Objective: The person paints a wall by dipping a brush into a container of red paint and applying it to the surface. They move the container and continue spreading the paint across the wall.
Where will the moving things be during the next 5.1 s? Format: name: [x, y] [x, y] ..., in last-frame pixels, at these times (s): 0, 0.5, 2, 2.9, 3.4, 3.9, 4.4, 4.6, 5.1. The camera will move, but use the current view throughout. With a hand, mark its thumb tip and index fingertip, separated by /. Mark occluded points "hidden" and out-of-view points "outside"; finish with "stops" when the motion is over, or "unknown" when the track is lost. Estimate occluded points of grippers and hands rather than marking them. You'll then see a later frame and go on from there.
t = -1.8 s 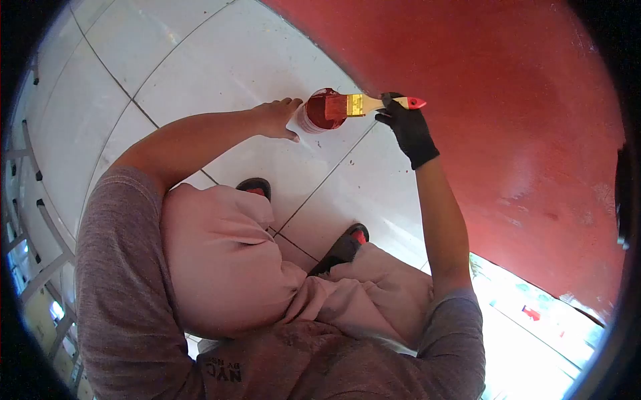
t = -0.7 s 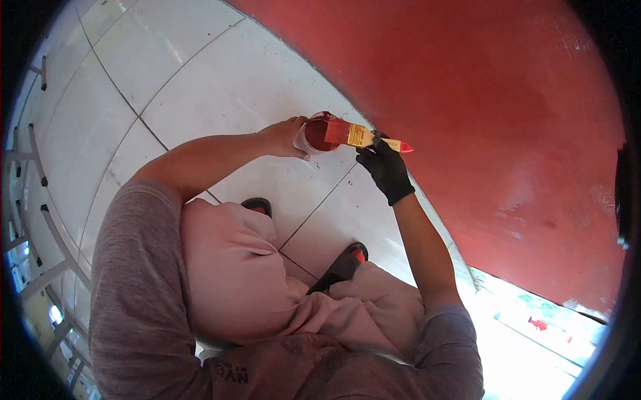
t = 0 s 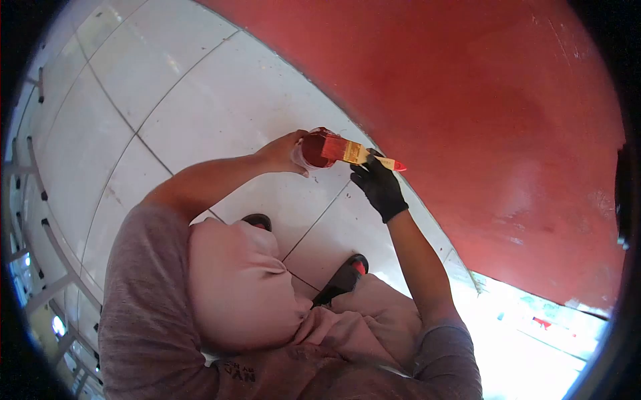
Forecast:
plastic container of red paint: [316, 149] [318, 150] [282, 117] stops
paintbrush with red-tipped wooden handle: [363, 156] [360, 158] [365, 144] [360, 145] [357, 142] [364, 150] [363, 143] [370, 155] [358, 148]
left hand: [306, 180]/[310, 140] [309, 171]/[310, 135] [268, 176]/[252, 152] unknown
right hand: [373, 157]/[365, 150] [370, 160]/[364, 153] [363, 146]/[363, 140] [358, 146]/[357, 143] [355, 143]/[355, 139] [362, 151]/[361, 147] [362, 145]/[360, 142] [368, 155]/[367, 152] [359, 147]/[356, 143]

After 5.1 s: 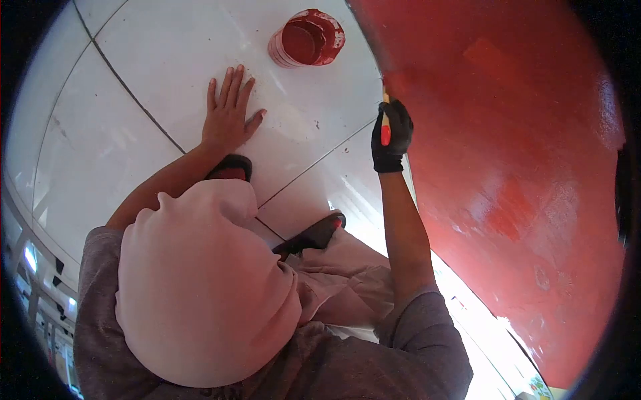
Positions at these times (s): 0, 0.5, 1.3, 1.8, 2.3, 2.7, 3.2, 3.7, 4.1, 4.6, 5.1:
paintbrush with red-tipped wooden handle: [386, 111] [390, 112] [385, 98] [397, 100] [427, 109] [497, 160] [401, 108] [487, 150] [424, 101] [573, 194] [473, 93]
right hand: [386, 109]/[386, 105] [386, 110]/[388, 107] [381, 94]/[382, 93] [390, 94]/[393, 90] [423, 103]/[425, 102] [490, 144]/[493, 142] [400, 101]/[400, 95] [481, 136]/[482, 132] [420, 89]/[422, 82] [568, 165]/[578, 172] [468, 80]/[474, 74]

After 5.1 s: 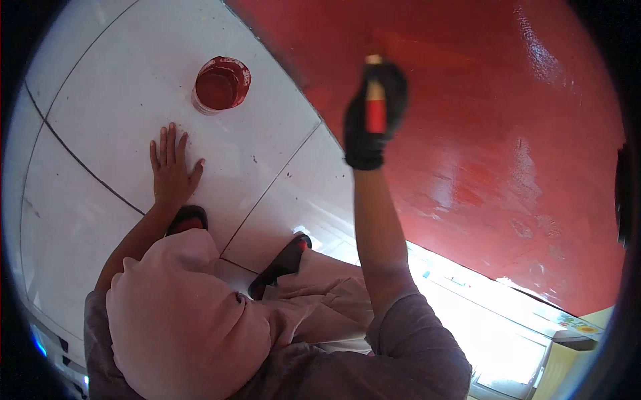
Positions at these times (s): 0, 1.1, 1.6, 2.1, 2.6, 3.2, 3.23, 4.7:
paintbrush with red-tipped wooden handle: [375, 85] [323, 84] [545, 134] [501, 77] [377, 40] [335, 25] [369, 17] hidden
right hand: [367, 75]/[370, 67] [307, 88]/[307, 78] [527, 108]/[544, 115] [492, 62]/[500, 56] [370, 39]/[370, 21] [336, 31]/[332, 14] [373, 23]/[370, 5] unknown

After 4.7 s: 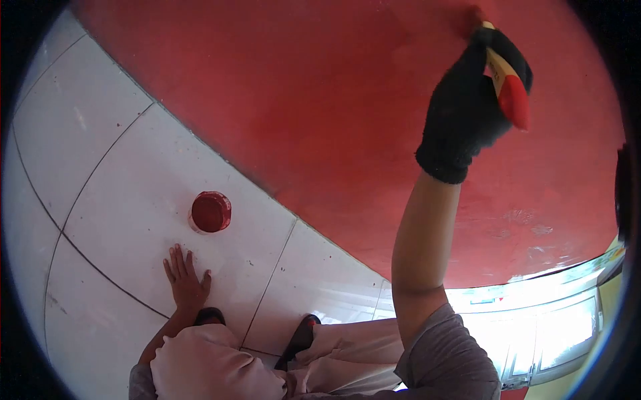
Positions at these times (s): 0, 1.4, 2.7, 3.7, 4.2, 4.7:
paintbrush with red-tipped wooden handle: [498, 66] outside [432, 132] [417, 193] [284, 224] [277, 219]
right hand: [456, 49]/[467, 30] outside [422, 110]/[426, 108] [409, 178]/[414, 176] [283, 223]/[278, 219] [273, 221]/[272, 215]

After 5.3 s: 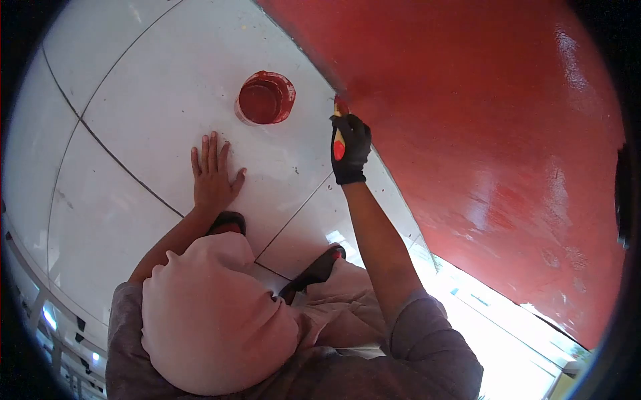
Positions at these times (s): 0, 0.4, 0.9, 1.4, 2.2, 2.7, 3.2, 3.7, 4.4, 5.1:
paintbrush with red-tipped wooden handle: [339, 128] [339, 127] [380, 140] [370, 138] [347, 118] [344, 135] [348, 137] [422, 219] [457, 238] [454, 241]
left hand: [240, 169]/[224, 142] [241, 168]/[225, 141] [241, 168]/[224, 141] [241, 167]/[225, 141] [241, 167]/[224, 141] [240, 167]/[224, 141] [241, 167]/[224, 141] [244, 166]/[228, 136] [236, 132]/[256, 95] unknown
right hand: [337, 124]/[337, 119] [336, 123]/[336, 116] [372, 133]/[380, 129] [365, 136]/[363, 128] [345, 119]/[339, 113] [345, 133]/[339, 125] [347, 137]/[342, 128] [418, 226]/[420, 214] [450, 248]/[451, 240] unknown

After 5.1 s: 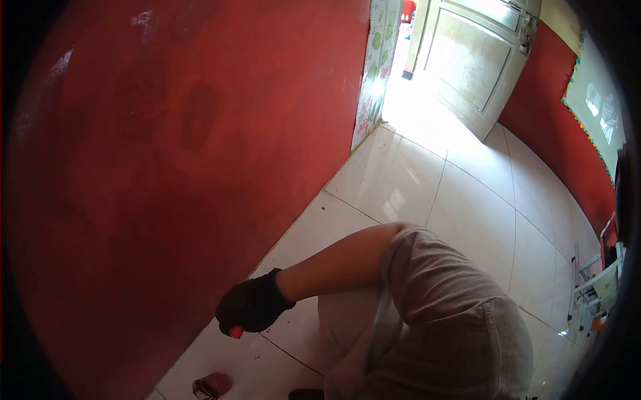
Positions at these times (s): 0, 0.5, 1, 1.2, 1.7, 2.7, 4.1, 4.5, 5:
paintbrush with red-tipped wooden handle: [235, 326] [239, 323] [239, 329] [247, 327] [239, 333] [243, 337] [222, 326] [216, 319] [213, 310]

